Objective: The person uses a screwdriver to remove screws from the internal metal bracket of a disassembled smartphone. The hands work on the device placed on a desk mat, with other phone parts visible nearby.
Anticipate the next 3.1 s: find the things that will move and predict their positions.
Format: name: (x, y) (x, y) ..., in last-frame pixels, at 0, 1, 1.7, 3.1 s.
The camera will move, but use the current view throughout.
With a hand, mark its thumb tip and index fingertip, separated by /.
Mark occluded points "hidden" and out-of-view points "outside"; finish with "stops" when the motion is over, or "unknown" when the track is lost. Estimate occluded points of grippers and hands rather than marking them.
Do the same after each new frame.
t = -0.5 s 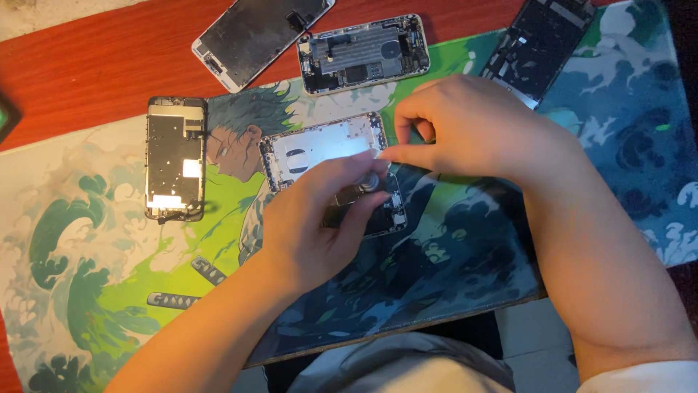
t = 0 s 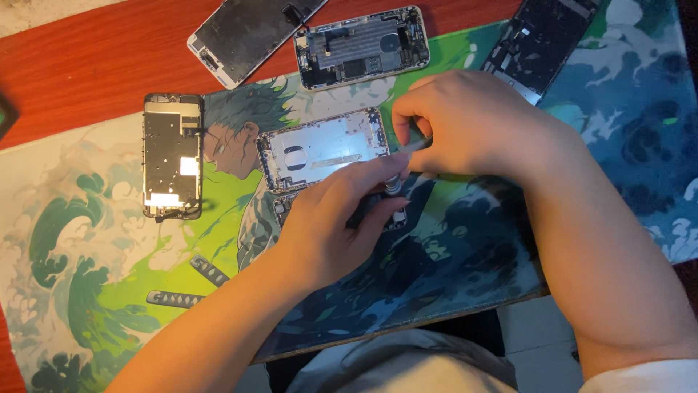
small precision screwdriver: (393, 183) (392, 182) hidden (238, 87)
left hand: (399, 200)/(398, 162) (398, 198)/(396, 159) (418, 212)/(432, 219) (275, 104)/(201, 44)
right hand: (405, 164)/(415, 145) (407, 164)/(414, 146) (397, 167)/(416, 144) (383, 174)/(407, 145)

